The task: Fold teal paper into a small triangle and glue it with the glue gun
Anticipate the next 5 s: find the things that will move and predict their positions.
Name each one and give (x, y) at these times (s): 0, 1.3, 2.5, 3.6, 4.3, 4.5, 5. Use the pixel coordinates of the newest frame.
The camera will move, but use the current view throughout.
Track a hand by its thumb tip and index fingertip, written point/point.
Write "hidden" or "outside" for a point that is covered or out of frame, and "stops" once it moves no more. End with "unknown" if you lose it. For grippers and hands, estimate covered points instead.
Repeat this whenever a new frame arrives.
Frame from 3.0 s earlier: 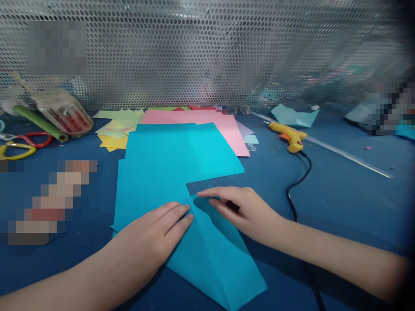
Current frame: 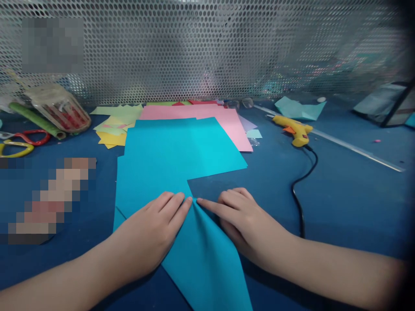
teal paper strip: (220, 257) (221, 252) (217, 250) (217, 250) (222, 235) (219, 239) (217, 245)
left hand: (165, 221)/(191, 203) (169, 221)/(189, 207) (169, 224)/(193, 209) (168, 230)/(194, 215) (189, 230)/(195, 206) stops
right hand: (216, 212)/(196, 202) (216, 201)/(197, 201) (216, 205)/(195, 206) (218, 205)/(197, 207) (213, 191)/(202, 196) (217, 195)/(203, 199) (217, 198)/(202, 203)

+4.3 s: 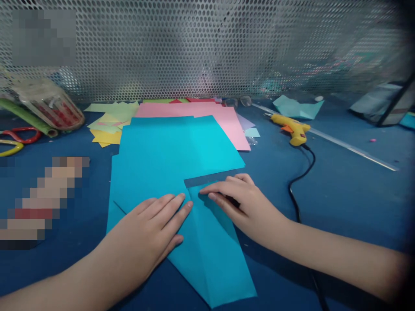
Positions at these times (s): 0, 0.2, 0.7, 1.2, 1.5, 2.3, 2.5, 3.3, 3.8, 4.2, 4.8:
teal paper folded into a triangle: (180, 249) (180, 249) (178, 250) (179, 252) (177, 245) (174, 239) (174, 238) (174, 224) (166, 222) (165, 222) (162, 215)
teal paper strip: (219, 238) (217, 242) (215, 247) (215, 247) (216, 247) (216, 230) (216, 230) (217, 230) (215, 224) (215, 224) (209, 201)
left hand: (186, 232)/(192, 207) (186, 234)/(193, 208) (184, 232)/(193, 207) (180, 234)/(196, 214) (178, 256)/(196, 217) (184, 256)/(194, 208) (184, 254)/(195, 209) (179, 246)/(197, 225) (186, 240)/(197, 222) (178, 237)/(199, 227) (163, 225)/(194, 218)
right hand: (210, 192)/(199, 197) (215, 195)/(200, 200) (215, 199)/(199, 204) (215, 200)/(200, 205) (216, 200)/(200, 206) (217, 204)/(200, 210) (218, 204)/(201, 211) (216, 205)/(202, 212) (211, 208)/(200, 212) stops

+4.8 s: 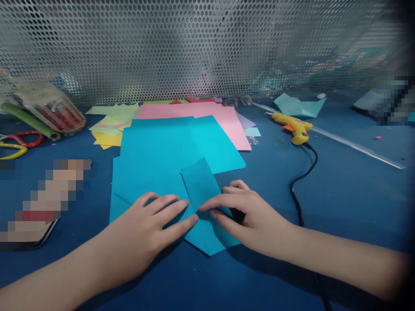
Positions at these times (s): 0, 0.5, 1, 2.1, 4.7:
teal paper folded into a triangle: (162, 216) (162, 215) (164, 215) (164, 193) (167, 193)
teal paper strip: (209, 202) (211, 202) (211, 204) (205, 189) (227, 156)
left hand: (164, 226)/(195, 219) (167, 235)/(197, 225) (164, 239)/(201, 231) (169, 226)/(195, 221) unknown
right hand: (212, 209)/(200, 215) (213, 211)/(197, 211) (214, 211)/(198, 211) (214, 213)/(198, 215) (241, 166)/(235, 149)

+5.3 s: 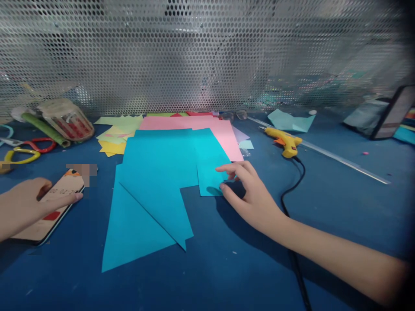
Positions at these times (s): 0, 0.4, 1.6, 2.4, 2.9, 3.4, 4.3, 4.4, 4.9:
teal paper folded into a triangle: (163, 199) (163, 199) (185, 171) (198, 156) (195, 157) (196, 161) stops
teal paper strip: (212, 168) (227, 158) stops
teal paper sheet: (141, 223) (141, 223) (151, 214) (148, 212) (146, 211) (147, 213) (149, 217) (147, 217) (149, 212)
right hand: (225, 183)/(216, 173) (207, 208)/(195, 186) (195, 234)/(185, 199) (204, 210)/(197, 184) (202, 214)/(194, 183) (191, 253)/(177, 222) (173, 266)/(157, 204) (170, 259)/(152, 205) (166, 213)/(155, 209)

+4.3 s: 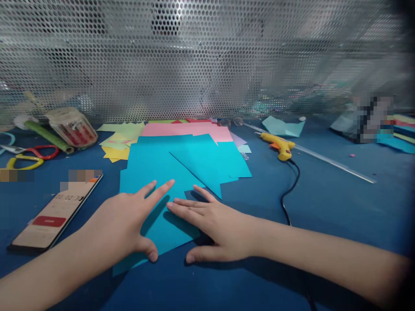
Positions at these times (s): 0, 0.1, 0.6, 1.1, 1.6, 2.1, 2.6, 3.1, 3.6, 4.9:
teal paper sheet: (159, 218) (157, 218) (157, 214) (154, 222) (164, 249) (218, 252) (202, 253) (210, 239) (208, 231) (204, 225)
left hand: (148, 259)/(170, 183) (149, 257)/(168, 183) (150, 218)/(151, 200) (154, 213)/(147, 221) (166, 227)/(155, 246) (165, 305)/(197, 255) unknown
right hand: (186, 263)/(167, 205) (182, 257)/(162, 206) (174, 214)/(163, 210) (172, 247)/(158, 219) (187, 268)/(170, 266) unknown

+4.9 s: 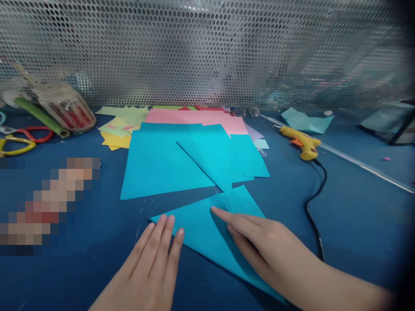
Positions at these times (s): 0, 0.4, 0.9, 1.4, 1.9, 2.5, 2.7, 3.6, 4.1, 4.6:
left hand: (186, 291)/(185, 235) (183, 298)/(176, 236) (182, 300)/(174, 235) (180, 298)/(176, 235) (181, 297)/(177, 235) (182, 297)/(176, 235) (184, 300)/(177, 235) (180, 298)/(176, 233) (179, 300)/(172, 236) (180, 303)/(175, 237)

